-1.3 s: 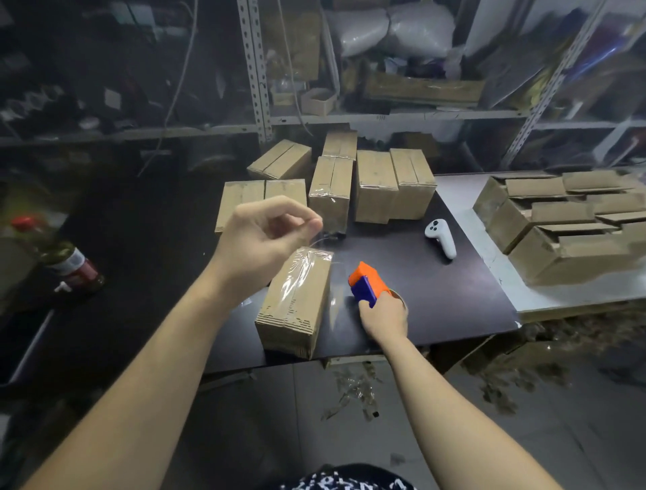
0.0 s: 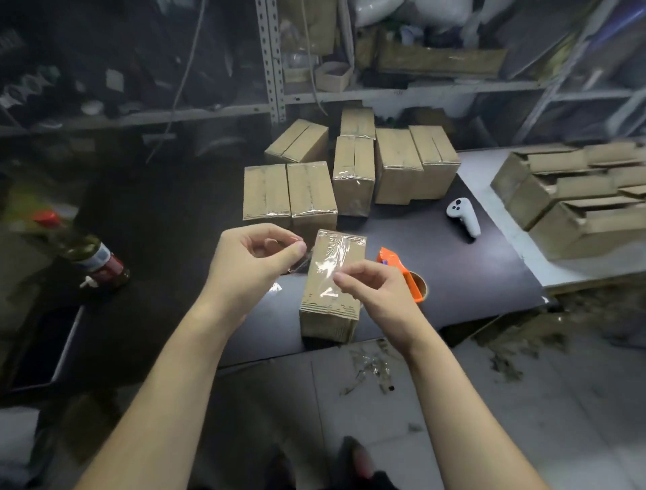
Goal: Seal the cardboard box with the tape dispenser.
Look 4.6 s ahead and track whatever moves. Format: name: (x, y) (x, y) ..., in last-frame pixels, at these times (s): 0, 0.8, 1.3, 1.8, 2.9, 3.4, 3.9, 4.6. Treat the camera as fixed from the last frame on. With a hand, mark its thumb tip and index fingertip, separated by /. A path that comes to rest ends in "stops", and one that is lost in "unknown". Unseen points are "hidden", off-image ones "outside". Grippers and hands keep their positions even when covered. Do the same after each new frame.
strip of clear tape: (309, 263) (328, 316) (329, 310) (327, 309) (329, 310) (329, 312) (327, 312) (336, 307)
left hand: (304, 244)/(304, 243) (297, 289)/(299, 294) (291, 285)/(293, 292) (294, 292)/(293, 297) (296, 299)/(302, 308) (294, 314)/(300, 303) (303, 315)/(301, 311) (300, 310)/(314, 305)
right hand: (336, 277)/(335, 282) (364, 316)/(362, 313) (363, 312)/(371, 305) (361, 310)/(371, 301) (362, 312)/(362, 295) (361, 325)/(363, 310) (356, 322)/(352, 310) (368, 319)/(359, 308)

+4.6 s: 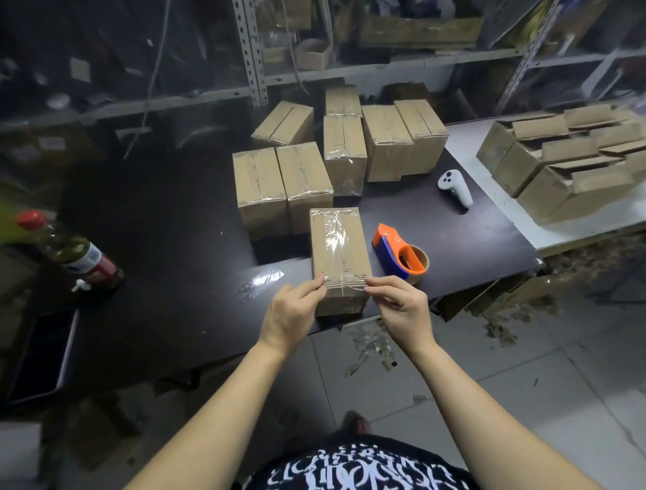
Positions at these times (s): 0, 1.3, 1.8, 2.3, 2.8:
taped cardboard box: (339, 260) (339, 260) (338, 249) (334, 241) (337, 242)
strip of clear tape: (344, 284) (345, 280) (341, 278) (342, 269) (343, 265)
left hand: (309, 290)/(321, 284) (322, 290)/(319, 278) (321, 289)/(314, 281) (323, 274)/(318, 284) (329, 278)/(314, 273)
right hand: (377, 293)/(367, 283) (368, 285)/(372, 273) (367, 281)/(368, 276) (367, 272)/(366, 267) (361, 280)/(374, 264)

